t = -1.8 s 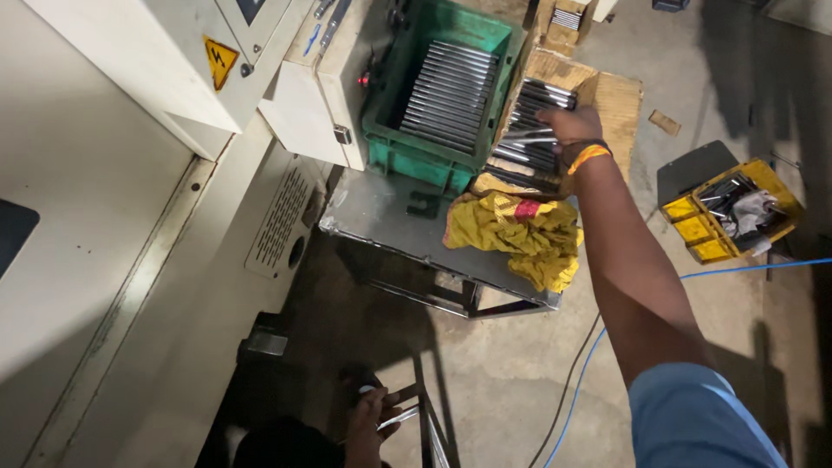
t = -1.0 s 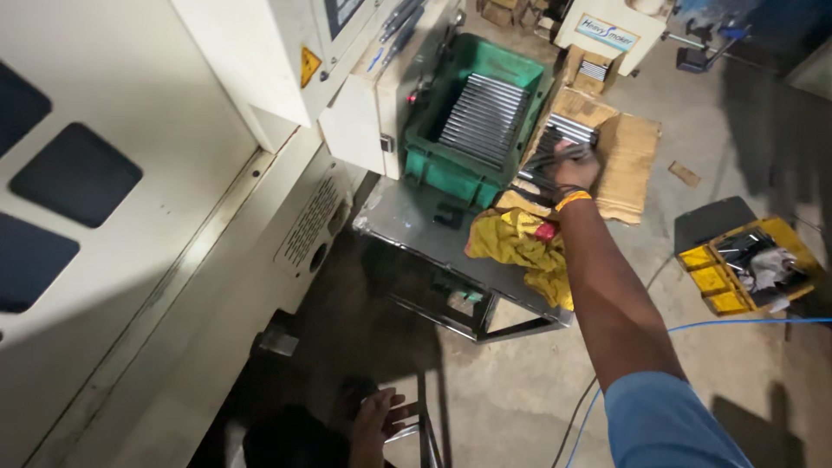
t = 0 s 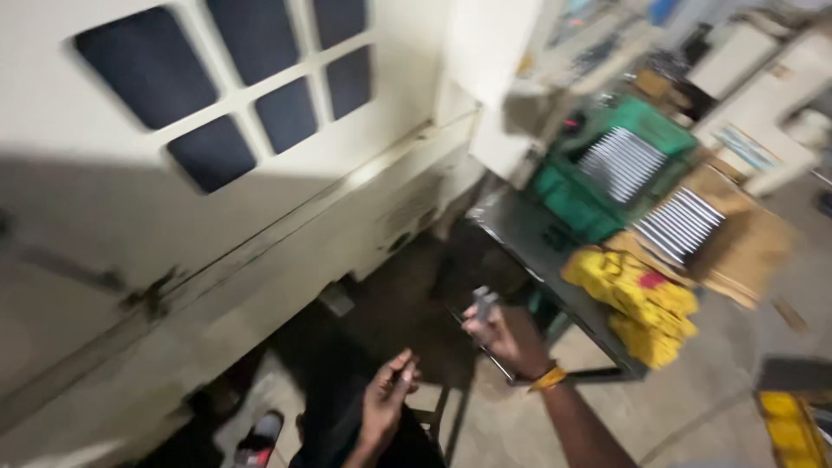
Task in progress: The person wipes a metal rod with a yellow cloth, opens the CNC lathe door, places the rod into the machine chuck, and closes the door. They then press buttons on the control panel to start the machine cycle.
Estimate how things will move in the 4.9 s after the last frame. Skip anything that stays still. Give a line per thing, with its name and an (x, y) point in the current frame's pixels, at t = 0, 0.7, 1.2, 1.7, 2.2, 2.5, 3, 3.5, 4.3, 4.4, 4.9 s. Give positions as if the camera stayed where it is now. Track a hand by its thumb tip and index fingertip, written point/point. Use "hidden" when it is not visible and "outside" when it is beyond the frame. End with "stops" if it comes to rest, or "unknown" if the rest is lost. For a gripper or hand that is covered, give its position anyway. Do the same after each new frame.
steel rod: (489, 308) (324, 414) (389, 417) outside outside outside outside outside outside outside outside
steel rod: (481, 307) (322, 427) outside outside outside outside outside outside outside outside outside
left hand: (408, 368)/(408, 349) (296, 399)/(304, 385) outside outside outside outside outside outside outside outside outside
right hand: (473, 325)/(468, 318) (317, 435)/(295, 403) (410, 459)/(397, 432) outside outside outside outside outside outside outside outside

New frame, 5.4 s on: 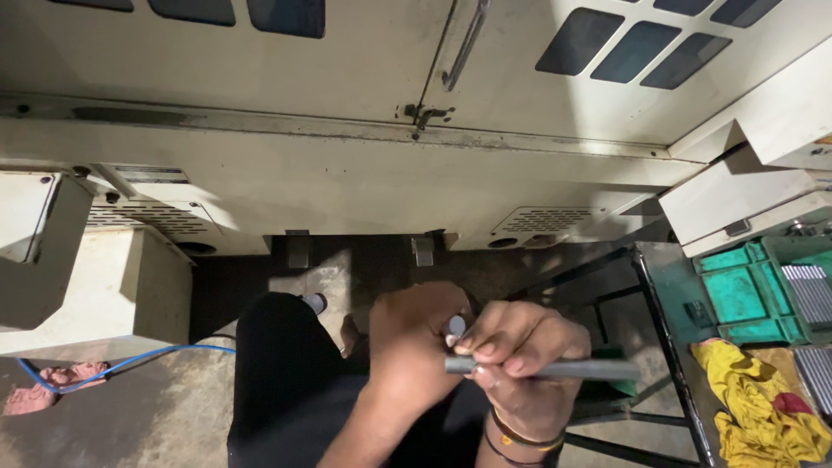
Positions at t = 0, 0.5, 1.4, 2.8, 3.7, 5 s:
steel rod: (541, 368) (563, 321) (579, 426) (543, 428) (596, 395) (552, 312)
steel rod: (455, 328) (452, 297) (432, 328) (428, 324) (425, 316) (440, 261)
left hand: (486, 332)/(454, 329) (474, 287)/(457, 296) (451, 290)/(443, 316) (449, 306)/(436, 313) (439, 294)/(426, 308) (444, 272)/(459, 251)
right hand: (497, 379)/(520, 370) (533, 322)/(555, 313) (561, 431)/(617, 412) (534, 423)/(557, 405) (568, 397)/(567, 377) (580, 318)/(543, 303)

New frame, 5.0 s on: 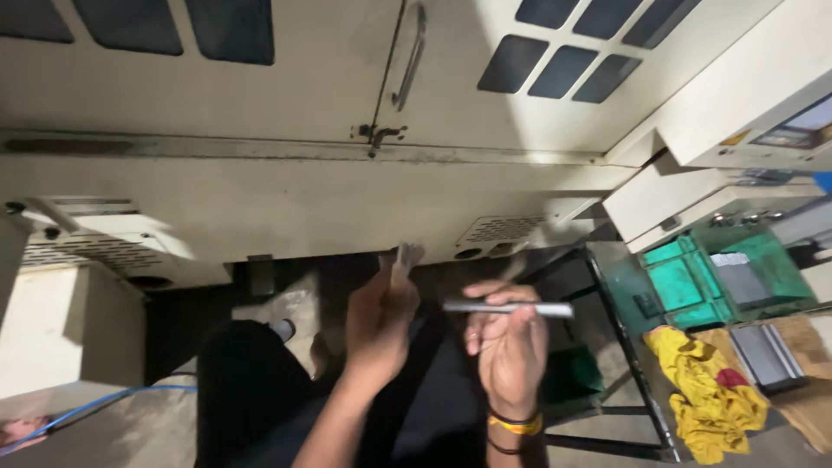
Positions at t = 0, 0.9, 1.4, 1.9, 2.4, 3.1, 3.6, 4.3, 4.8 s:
steel rod: (508, 309) (487, 375) (483, 372) (549, 350) (547, 354) (540, 326) (521, 389) (544, 445) (497, 392)
steel rod: (400, 270) (448, 323) (429, 312) (432, 317) (433, 316) (430, 320) (428, 313) (433, 325) (428, 309)
left hand: (405, 280)/(418, 260) (376, 325)/(475, 297) (353, 317)/(463, 290) (360, 316)/(464, 288) (356, 318)/(466, 292) (356, 315)/(471, 292) (437, 329)/(424, 328) (443, 331)/(431, 334) (466, 336)/(424, 332)
right hand: (533, 313)/(500, 302) (467, 361)/(473, 348) (472, 371)/(473, 361) (513, 321)/(513, 289) (527, 362)/(533, 305) (504, 323)/(515, 311) (549, 448)/(554, 401) outside/(590, 440) (504, 432)/(505, 388)

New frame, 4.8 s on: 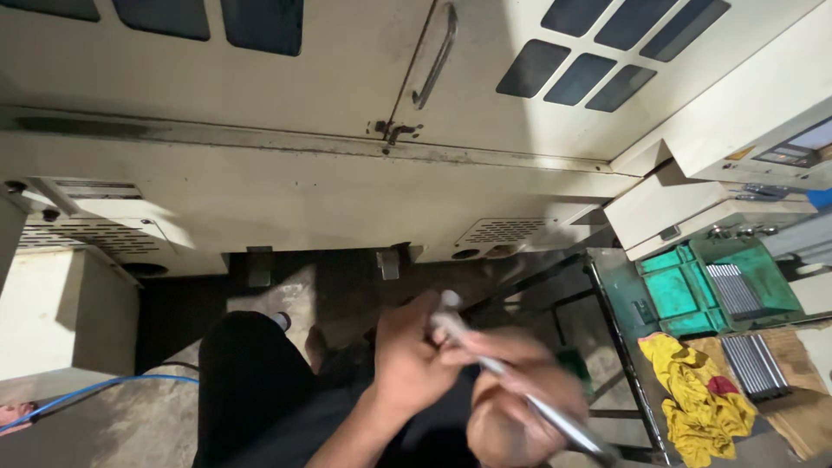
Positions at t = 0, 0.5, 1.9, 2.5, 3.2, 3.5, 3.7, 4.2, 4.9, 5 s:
steel rod: (523, 390) (512, 397) (532, 404) (556, 408) (554, 423) (551, 422) (528, 398) (577, 372) (537, 374) (530, 368)
steel rod: (445, 307) (474, 341) (460, 337) (463, 341) (465, 339) (462, 337) (466, 344) (465, 341) (473, 341) (470, 337)
left hand: (481, 335)/(440, 330) (484, 365)/(460, 359) (490, 374)/(452, 366) (477, 368)/(450, 367) (476, 369)/(451, 367) (475, 363)/(448, 359) (491, 376)/(456, 368) (474, 356)/(456, 359) (482, 354)/(464, 348) (478, 353)/(464, 345)
right hand: (529, 429)/(531, 386) (537, 429)/(539, 386) (550, 433)/(563, 395) (597, 430)/(541, 407) (553, 423)/(536, 395) (555, 440)/(528, 427) (551, 419)/(548, 392) (542, 373)/(560, 336) (495, 332)/(500, 316) (494, 326)/(496, 310)

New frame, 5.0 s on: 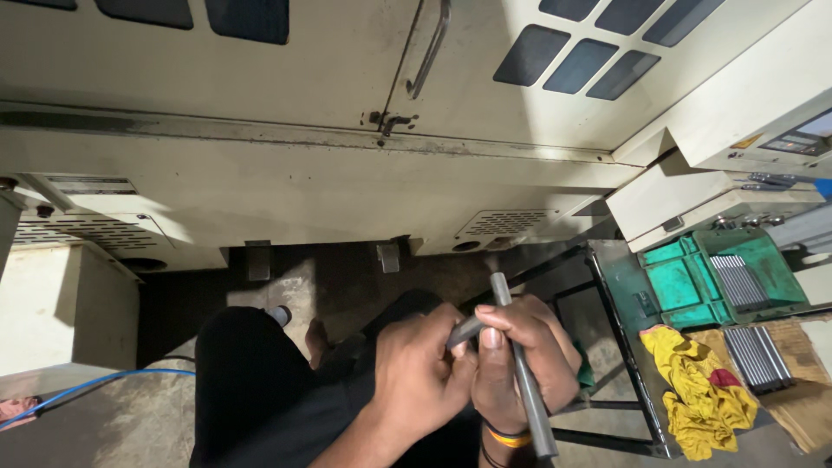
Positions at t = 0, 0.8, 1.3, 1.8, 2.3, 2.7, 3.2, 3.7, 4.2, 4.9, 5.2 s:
steel rod: (523, 364) (529, 358) (528, 357) (569, 368) (509, 388) (501, 385) (557, 340) (555, 359) (534, 367) (536, 382) (535, 381)
steel rod: (464, 331) (468, 326) (469, 324) (459, 317) (467, 326) (471, 321) (488, 337) (453, 322) (459, 329) (476, 344) (476, 345)
left hand: (471, 348)/(457, 340) (468, 343)/(454, 327) (468, 342)/(457, 324) (468, 374)/(458, 340) (505, 409)/(474, 339) (470, 392)/(478, 322) (494, 381)/(484, 326) (422, 322)/(468, 351) (439, 340)/(464, 363) (465, 359)/(479, 372) (460, 358)/(486, 369)
right hand: (486, 322)/(488, 305) (488, 326)/(498, 304) (499, 329)/(494, 307) (603, 410)/(565, 371) (502, 456)/(485, 407) (480, 432)/(473, 401) (533, 357)/(528, 333) (598, 375)/(563, 361) (517, 377)/(548, 363) (518, 390)/(547, 384) (518, 392)/(546, 385)

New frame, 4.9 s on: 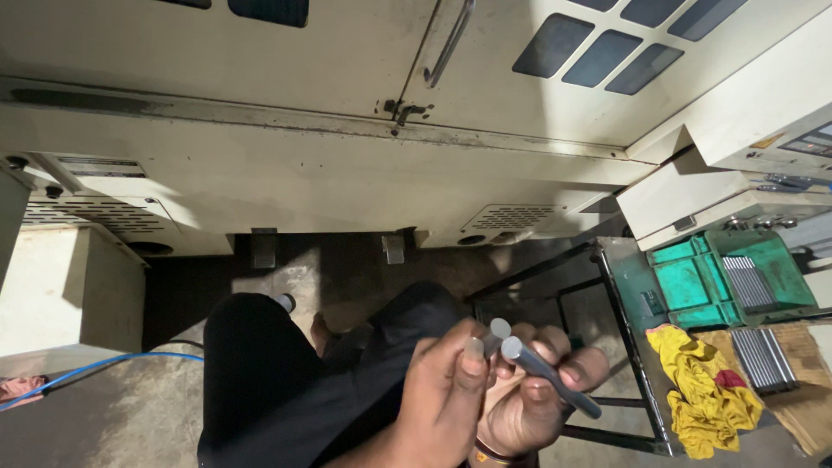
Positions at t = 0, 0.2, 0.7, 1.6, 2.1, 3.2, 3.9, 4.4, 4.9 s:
steel rod: (551, 378) (551, 377) (535, 361) (533, 394) (546, 375) (586, 393) (569, 399) (589, 407) (584, 378)
steel rod: (493, 338) (493, 339) (469, 335) (472, 342) (488, 335) (482, 327) (456, 302) (462, 304) (461, 310)
left hand: (484, 353)/(494, 366) (479, 352)/(502, 363) (448, 318)/(471, 365) (448, 322)/(469, 376) (463, 326)/(483, 365) (456, 320)/(470, 345) (428, 288)/(445, 328) (438, 291)/(451, 326) (436, 292)/(449, 322)
right hand: (534, 385)/(563, 380) (534, 387)/(561, 381) (518, 371)/(545, 357) (502, 390)/(546, 393) (513, 347)/(550, 384) (585, 396)/(596, 396) (626, 456)/(607, 402) (577, 433)/(581, 419) (618, 398)/(580, 357)

